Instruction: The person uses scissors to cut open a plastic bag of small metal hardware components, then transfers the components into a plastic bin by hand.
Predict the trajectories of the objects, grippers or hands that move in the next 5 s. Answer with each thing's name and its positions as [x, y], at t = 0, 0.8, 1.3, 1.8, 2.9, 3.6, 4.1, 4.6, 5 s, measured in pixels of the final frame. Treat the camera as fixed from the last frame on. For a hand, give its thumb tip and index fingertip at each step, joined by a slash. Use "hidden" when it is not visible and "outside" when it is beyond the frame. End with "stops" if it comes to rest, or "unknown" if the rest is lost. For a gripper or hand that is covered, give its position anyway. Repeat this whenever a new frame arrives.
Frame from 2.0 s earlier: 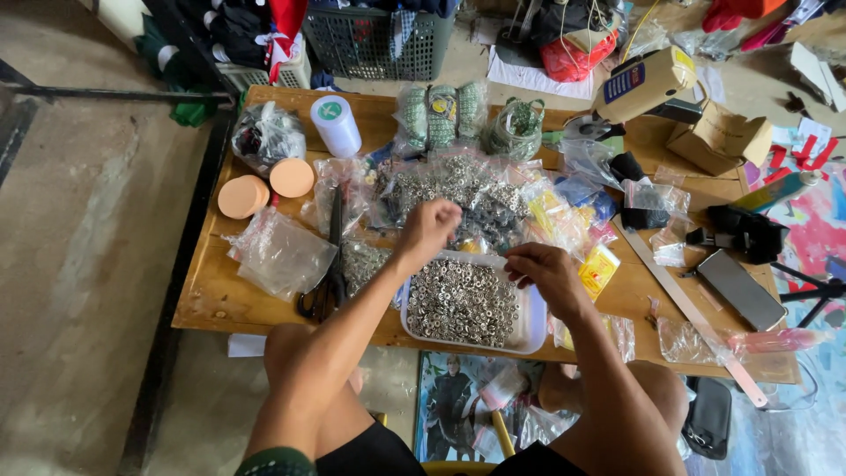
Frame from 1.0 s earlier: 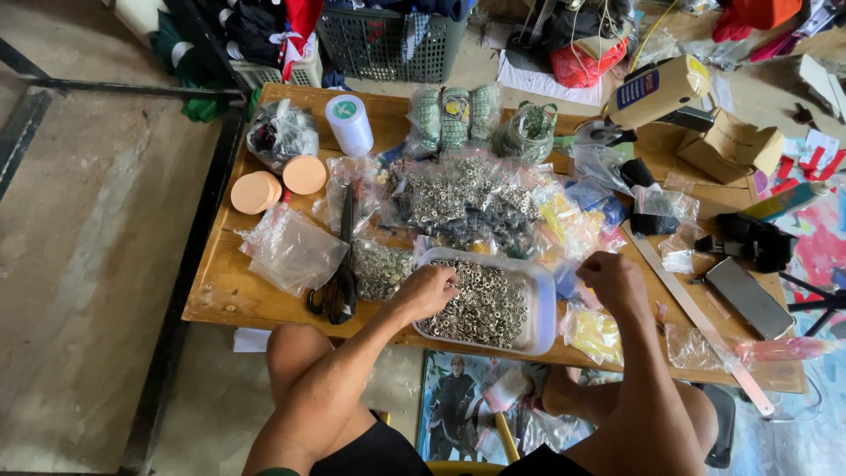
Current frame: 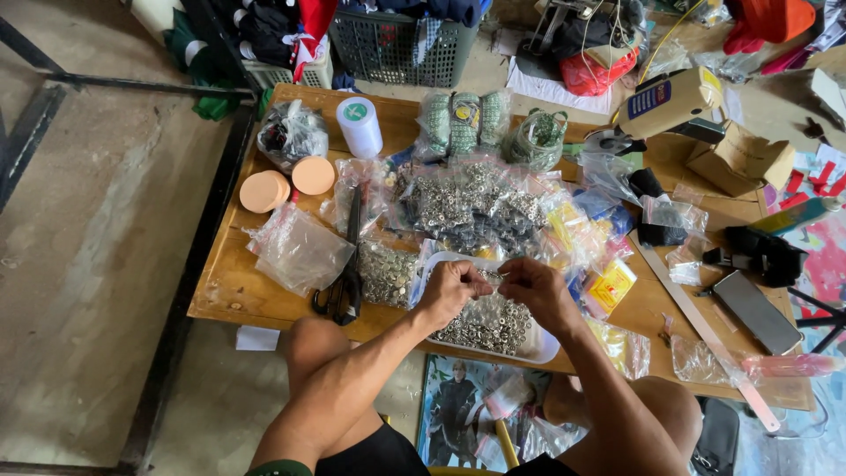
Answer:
left hand: [497, 288]/[489, 286] [496, 283]/[478, 282] [495, 288]/[486, 288] [490, 284]/[488, 276] [490, 299]/[500, 287] [500, 304]/[489, 293] [484, 311]/[501, 269] [509, 307]/[506, 275] [502, 300]/[496, 282]
right hand: [500, 291]/[499, 272] [492, 288]/[494, 275] [501, 281]/[499, 281] [489, 289]/[487, 290] [501, 287]/[508, 283] [499, 292]/[493, 287] [485, 309]/[478, 300] [495, 297]/[487, 290] [491, 287]/[487, 285]

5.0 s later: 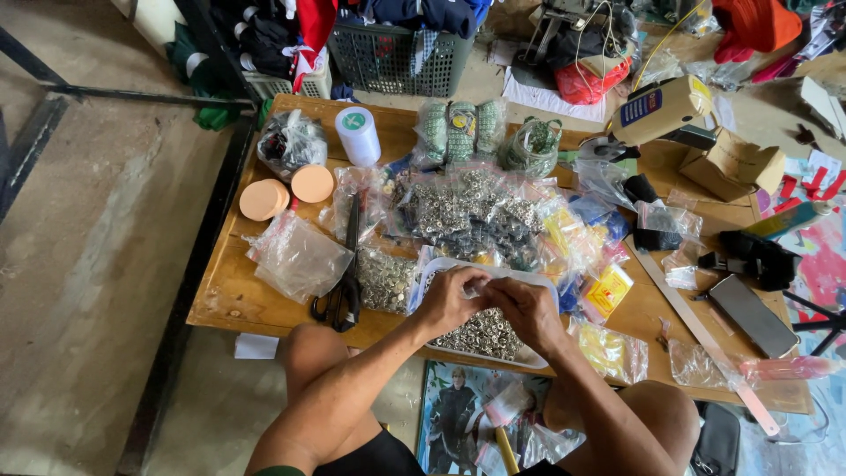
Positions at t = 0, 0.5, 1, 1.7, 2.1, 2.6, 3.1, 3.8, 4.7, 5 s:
left hand: [499, 305]/[493, 287] [487, 291]/[477, 271] [490, 296]/[481, 278] [487, 302]/[479, 279] [497, 314]/[491, 289] [498, 315]/[491, 291] [495, 314]/[490, 290] [497, 315]/[490, 292] [491, 317]/[490, 293] [498, 313]/[489, 292]
right hand: [487, 292]/[484, 290] [473, 309]/[483, 290] [486, 303]/[484, 300] [506, 288]/[504, 282] [500, 287]/[492, 285] [502, 293]/[493, 287] [506, 291]/[497, 281] [515, 286]/[501, 280] [492, 305]/[490, 298] [511, 287]/[506, 275]

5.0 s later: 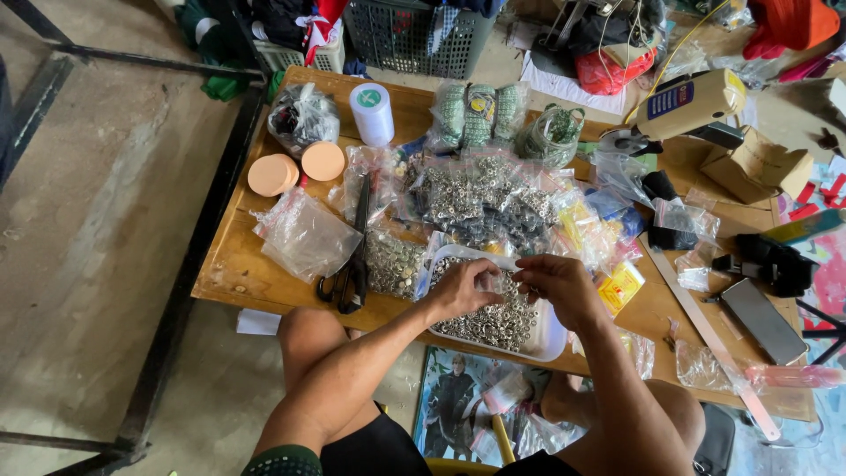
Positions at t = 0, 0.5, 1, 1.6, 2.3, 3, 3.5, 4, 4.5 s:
small clear zip bag: [489, 282] [494, 283] [495, 285] [493, 284] [495, 285] [480, 271] [476, 270] [482, 275] [488, 283]
left hand: [507, 303]/[499, 281] [506, 304]/[500, 281] [508, 306]/[502, 282] [506, 303]/[502, 282] [508, 307]/[506, 282] [499, 284]/[494, 265] [494, 285]/[488, 267] [499, 288]/[491, 275] [508, 303]/[502, 284]
right hand: [523, 278]/[519, 265] [510, 266]/[505, 282] [513, 281]/[505, 272] [510, 282]/[510, 272] [510, 280]/[499, 274] [464, 327]/[484, 304] [511, 282]/[504, 290] [518, 287]/[513, 281] [501, 272]/[498, 276]

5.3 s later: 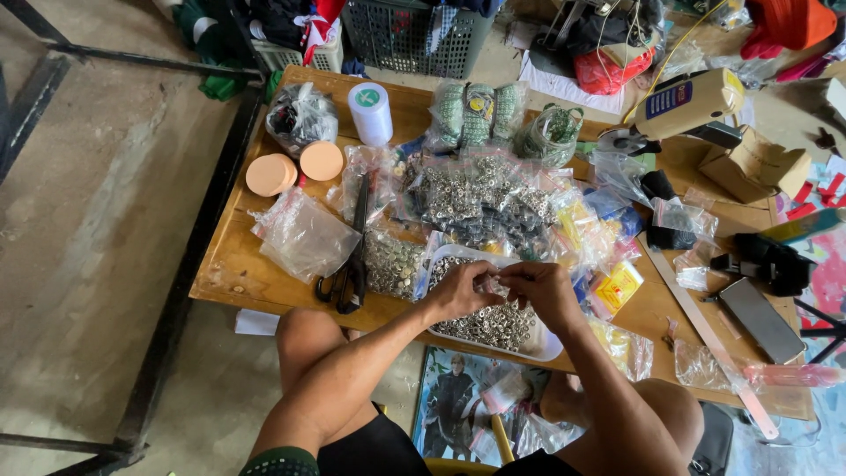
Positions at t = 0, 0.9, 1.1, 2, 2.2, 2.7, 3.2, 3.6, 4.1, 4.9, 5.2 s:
left hand: [508, 302]/[500, 284] [507, 301]/[501, 284] [505, 300]/[498, 281] [506, 302]/[499, 283] [504, 301]/[496, 284] [505, 303]/[498, 283] [506, 303]/[500, 281] [505, 302]/[499, 281] [504, 302]/[501, 282] [504, 291]/[496, 267] [504, 282]/[500, 272]
right hand: [504, 279]/[500, 273] [502, 278]/[500, 282] [517, 282]/[508, 272] [515, 278]/[508, 267] [508, 279]/[501, 269] [516, 282]/[512, 274] [507, 288]/[504, 281] [509, 287]/[502, 274] [509, 288]/[500, 262] [490, 290]/[494, 271] [509, 280]/[511, 273]

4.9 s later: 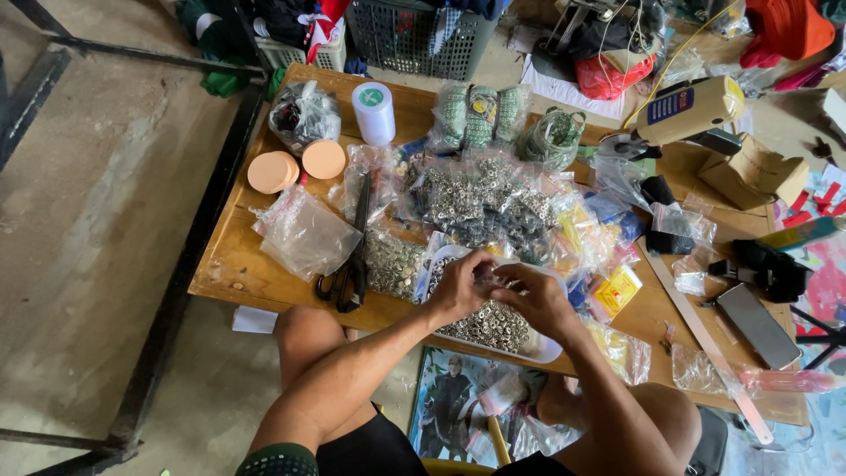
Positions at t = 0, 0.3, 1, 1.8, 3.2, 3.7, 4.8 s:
small clear zip bag: [488, 276] [494, 275] [497, 295] [504, 284] [480, 174] hidden hidden
left hand: [505, 294]/[497, 270] [506, 285]/[502, 275] [498, 289]/[499, 292] [497, 287]/[496, 292] [497, 196]/[497, 184] [492, 265]/[498, 259] [441, 348]/[440, 335]
right hand: [491, 292]/[496, 274] [510, 283]/[512, 275] [504, 293]/[506, 291] [522, 275]/[523, 271] [551, 269]/[551, 267] [569, 278]/[569, 276] [556, 313]/[556, 309]

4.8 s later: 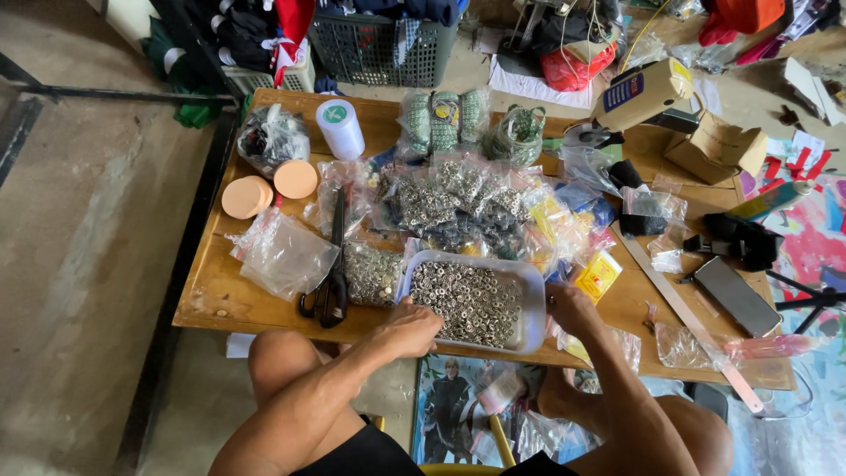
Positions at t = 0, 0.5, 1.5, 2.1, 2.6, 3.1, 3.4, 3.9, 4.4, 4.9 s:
small clear zip bag: hidden [559, 284] [475, 287] [474, 278] [469, 284] [469, 275] [469, 284] [465, 277] stops
left hand: [432, 351]/[429, 338] [468, 308]/[460, 299] [475, 277]/[480, 277] [471, 271]/[473, 274] [476, 279]/[458, 282] [486, 295]/[483, 269] [481, 302]/[472, 286] [481, 295]/[477, 274] [485, 310]/[483, 277] [482, 290]/[479, 278]
right hand: [542, 304]/[542, 300] [566, 274]/[561, 268] [487, 286]/[485, 285] [481, 285]/[481, 260] [473, 286]/[477, 271] [479, 282]/[474, 280] [470, 293]/[463, 288] [479, 293]/[463, 278] [467, 286]/[461, 284] [472, 279]/[463, 270]

